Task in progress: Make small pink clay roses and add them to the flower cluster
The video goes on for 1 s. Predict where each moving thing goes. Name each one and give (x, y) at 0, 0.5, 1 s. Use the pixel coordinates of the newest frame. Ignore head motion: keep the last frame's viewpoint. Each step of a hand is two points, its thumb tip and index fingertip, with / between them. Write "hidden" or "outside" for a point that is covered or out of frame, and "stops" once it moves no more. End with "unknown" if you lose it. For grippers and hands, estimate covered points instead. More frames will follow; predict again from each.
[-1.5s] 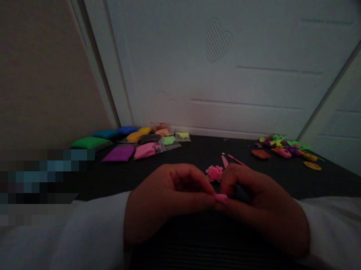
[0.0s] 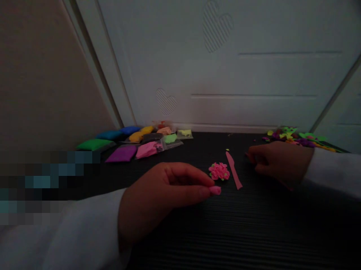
long thin pink sculpting tool: (266, 170) (269, 169) (258, 159)
right hand: (249, 167)/(247, 160) (257, 171)/(251, 164) (254, 169)/(250, 162)

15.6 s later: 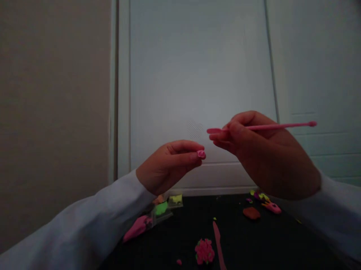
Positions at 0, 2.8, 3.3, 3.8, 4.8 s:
small pink clay rose: (201, 154) (222, 172) (223, 171) (224, 171) (224, 174)
long thin pink sculpting tool: (263, 127) (279, 159) hidden hidden hidden
left hand: (210, 156)/(203, 150) (228, 176)/(223, 162) (230, 174)/(225, 159) (231, 171)/(224, 158) (232, 176)/(225, 164)
right hand: (225, 123)/(232, 131) (277, 125)/(279, 159) unknown

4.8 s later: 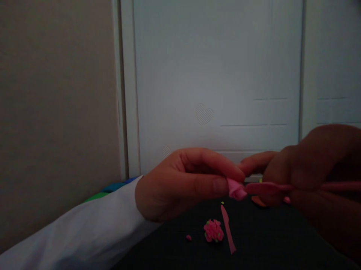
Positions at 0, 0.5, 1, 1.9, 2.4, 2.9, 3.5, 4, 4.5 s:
small pink clay rose: (237, 190) (238, 191) (238, 179) (216, 155) (219, 157) (222, 156) (220, 154) (221, 152) (221, 150)
long thin pink sculpting tool: hidden hidden hidden (278, 185) (290, 188) (291, 190) (291, 191) (294, 200) (293, 205)
left hand: (247, 193)/(239, 177) (248, 196)/(239, 178) (249, 181)/(247, 170) (217, 152)/(223, 161) (221, 154)/(223, 161) (224, 152)/(225, 156) (225, 151)/(223, 151) (228, 150)/(224, 148) (225, 148)/(223, 147)

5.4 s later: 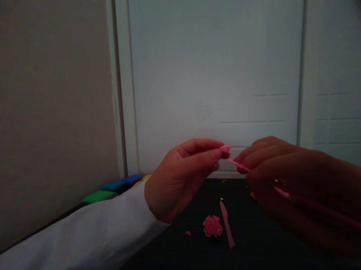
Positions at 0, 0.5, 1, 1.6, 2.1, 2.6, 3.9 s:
small pink clay rose: (225, 150) (227, 154) (228, 155) (226, 155) (224, 152) (221, 155) (202, 234)
long thin pink sculpting tool: (299, 197) (296, 192) (292, 184) (294, 196) (294, 208) (302, 159) (238, 196)
left hand: (228, 149)/(226, 147) (229, 154)/(227, 150) (231, 154)/(231, 153) (229, 151)/(229, 153) (229, 151)/(224, 150) (233, 158)/(219, 147) (206, 240)/(204, 227)
right hand: (242, 188)/(235, 180) (253, 181)/(246, 179) (250, 178)/(244, 175) (252, 186)/(247, 188) (246, 199)/(246, 214) (253, 151)/(254, 150) (219, 201)/(215, 190)

